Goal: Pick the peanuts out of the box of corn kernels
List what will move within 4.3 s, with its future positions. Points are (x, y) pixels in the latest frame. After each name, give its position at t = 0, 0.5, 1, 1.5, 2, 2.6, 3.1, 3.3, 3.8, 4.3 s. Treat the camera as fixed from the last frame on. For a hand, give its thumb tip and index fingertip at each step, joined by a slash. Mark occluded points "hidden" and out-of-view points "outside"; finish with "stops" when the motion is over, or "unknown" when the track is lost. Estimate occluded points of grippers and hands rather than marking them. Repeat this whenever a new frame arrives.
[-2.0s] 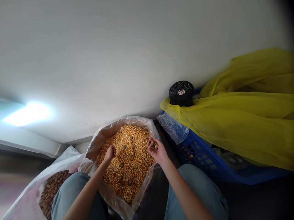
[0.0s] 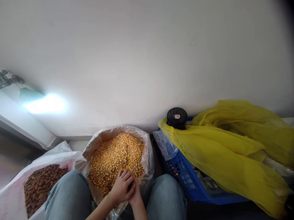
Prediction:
left hand: (135, 186)/(136, 186) (115, 171)/(115, 169) (119, 164)/(121, 162) (124, 178)/(127, 176) (121, 159)/(123, 157) (124, 156)/(125, 157) (130, 160)/(129, 160) (129, 146)/(127, 148) (131, 143)/(129, 144) (131, 186)/(134, 184)
right hand: (131, 173)/(128, 173) (132, 177)/(131, 176) (132, 177)/(131, 177) (130, 176)/(129, 175) (132, 176)/(130, 176) (132, 176)/(130, 176) (133, 179)/(131, 179) (133, 179)/(130, 179) (133, 179)/(130, 179) (129, 170)/(128, 171)

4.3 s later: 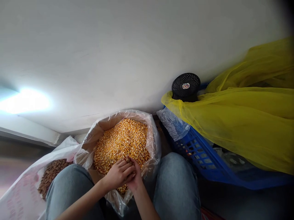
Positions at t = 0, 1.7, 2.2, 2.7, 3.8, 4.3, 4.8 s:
left hand: (133, 176)/(137, 172) (129, 175)/(129, 176) (116, 168)/(115, 171) (58, 175)/(58, 167) (99, 152)/(100, 149) (108, 145)/(114, 142) unknown
right hand: (130, 158)/(129, 160) (139, 159)/(139, 157) (138, 160)/(138, 157) (133, 160)/(133, 157) (139, 145)/(138, 140) (125, 145)/(123, 142) (129, 132)/(128, 130)

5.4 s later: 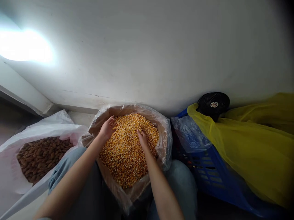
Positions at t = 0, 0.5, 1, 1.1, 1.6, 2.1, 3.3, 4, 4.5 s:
left hand: (113, 119)/(114, 116) (110, 121)/(112, 118) (111, 120)/(113, 118) (110, 121)/(112, 118) (107, 120)/(109, 117) (108, 117)/(110, 114) stops
right hand: (138, 131)/(139, 130) (110, 153)/(111, 150) (128, 173)/(122, 176) (128, 164)/(123, 168) (129, 129)/(125, 121) (142, 121)/(140, 121) (135, 124)/(136, 123) unknown

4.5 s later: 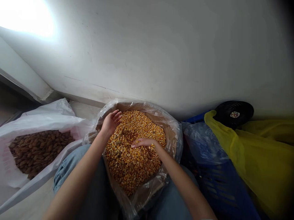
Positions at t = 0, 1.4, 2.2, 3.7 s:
left hand: (115, 114)/(118, 110) (127, 135)/(126, 136) (111, 123)/(117, 121) (120, 160)/(120, 158)
right hand: (134, 142)/(134, 143) (136, 137)/(136, 137) (140, 136)/(138, 141) (136, 134)/(133, 139)

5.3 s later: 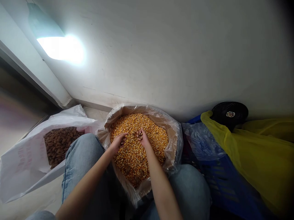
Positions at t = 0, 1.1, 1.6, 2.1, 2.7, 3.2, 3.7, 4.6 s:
small handful of peanuts in shells: (140, 136) hidden hidden hidden hidden (171, 150) (173, 150) hidden
a few peanuts in shells: (123, 140) hidden hidden (136, 131) (138, 140) (141, 150) hidden hidden
right hand: (142, 128)/(140, 133) (144, 156)/(146, 162) (147, 154)/(148, 159) (152, 143)/(151, 148) (145, 144)/(145, 142) (173, 144)/(170, 145) (176, 144)/(172, 144) (144, 167)/(150, 170)

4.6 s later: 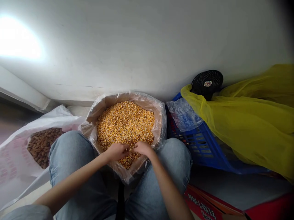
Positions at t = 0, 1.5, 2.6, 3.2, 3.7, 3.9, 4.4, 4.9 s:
left hand: (130, 153)/(128, 153) (0, 154)/(7, 148) (84, 156)/(89, 152) (114, 124)/(112, 118) (116, 124)/(117, 120) (120, 126)/(122, 122) (127, 144)/(135, 137) (141, 142)/(145, 135)

